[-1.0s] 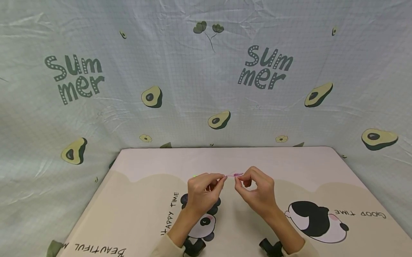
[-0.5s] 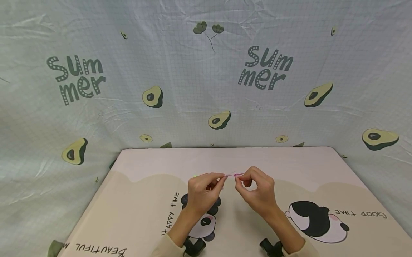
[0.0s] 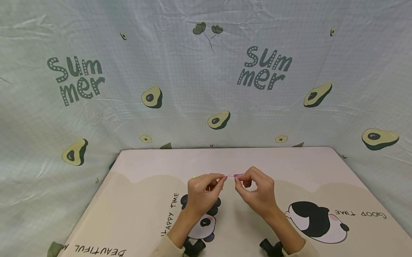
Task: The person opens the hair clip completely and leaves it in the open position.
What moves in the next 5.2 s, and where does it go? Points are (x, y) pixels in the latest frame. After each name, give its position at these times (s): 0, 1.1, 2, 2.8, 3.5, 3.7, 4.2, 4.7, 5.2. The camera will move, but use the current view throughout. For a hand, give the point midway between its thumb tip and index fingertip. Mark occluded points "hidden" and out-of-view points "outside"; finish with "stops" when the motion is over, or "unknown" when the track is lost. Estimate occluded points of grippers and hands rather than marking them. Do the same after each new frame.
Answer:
pink snap hair clip: (230, 176) (230, 175) (238, 175) (245, 170) (242, 176) (241, 179) (241, 180) stops
left hand: (223, 177) (222, 176) (229, 177) (237, 171) (234, 176) (233, 177) (233, 180) stops
right hand: (236, 181) (236, 180) (242, 178) (249, 175) (246, 180) (245, 182) (245, 185) stops

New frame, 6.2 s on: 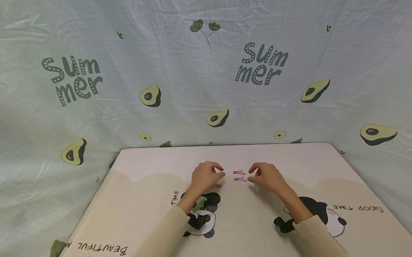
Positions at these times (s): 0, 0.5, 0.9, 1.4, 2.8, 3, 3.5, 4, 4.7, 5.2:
pink snap hair clip: (217, 186) (217, 186) (217, 186) (216, 186) (227, 178) (228, 177) (229, 176) (230, 176) (227, 177) (227, 177)
left hand: (221, 172) (207, 179) (208, 186) (208, 186) (219, 179) (221, 177) (221, 177) (222, 177) (219, 178) (218, 177)
right hand: (246, 177) (225, 177) (219, 185) (218, 185) (231, 179) (232, 179) (234, 178) (234, 177) (231, 179) (230, 179)

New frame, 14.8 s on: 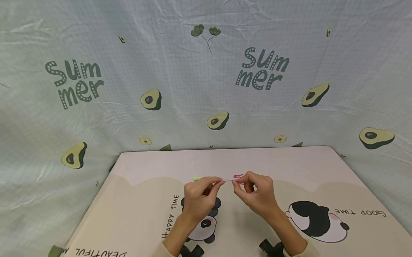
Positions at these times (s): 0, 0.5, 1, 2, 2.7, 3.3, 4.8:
pink snap hair clip: (229, 181) (228, 180) (228, 180) (228, 181) (227, 180) (227, 179) (232, 172)
right hand: (233, 184) (233, 185) (233, 185) (233, 186) (233, 187) (233, 186) (237, 177)

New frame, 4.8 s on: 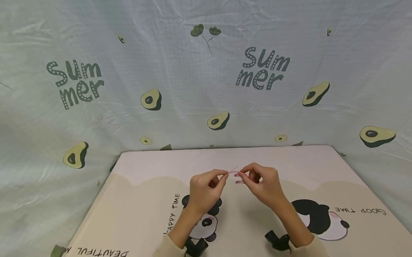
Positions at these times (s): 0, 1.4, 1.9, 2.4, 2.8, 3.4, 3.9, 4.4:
pink snap hair clip: (233, 171) (244, 185) (243, 187) stops
left hand: (225, 175) (235, 184) (235, 188) (235, 187) (236, 187) (232, 186) (203, 173) (189, 175)
right hand: (238, 176) (247, 189) (248, 191) (248, 191) (248, 191) (246, 187) (227, 175) (208, 174)

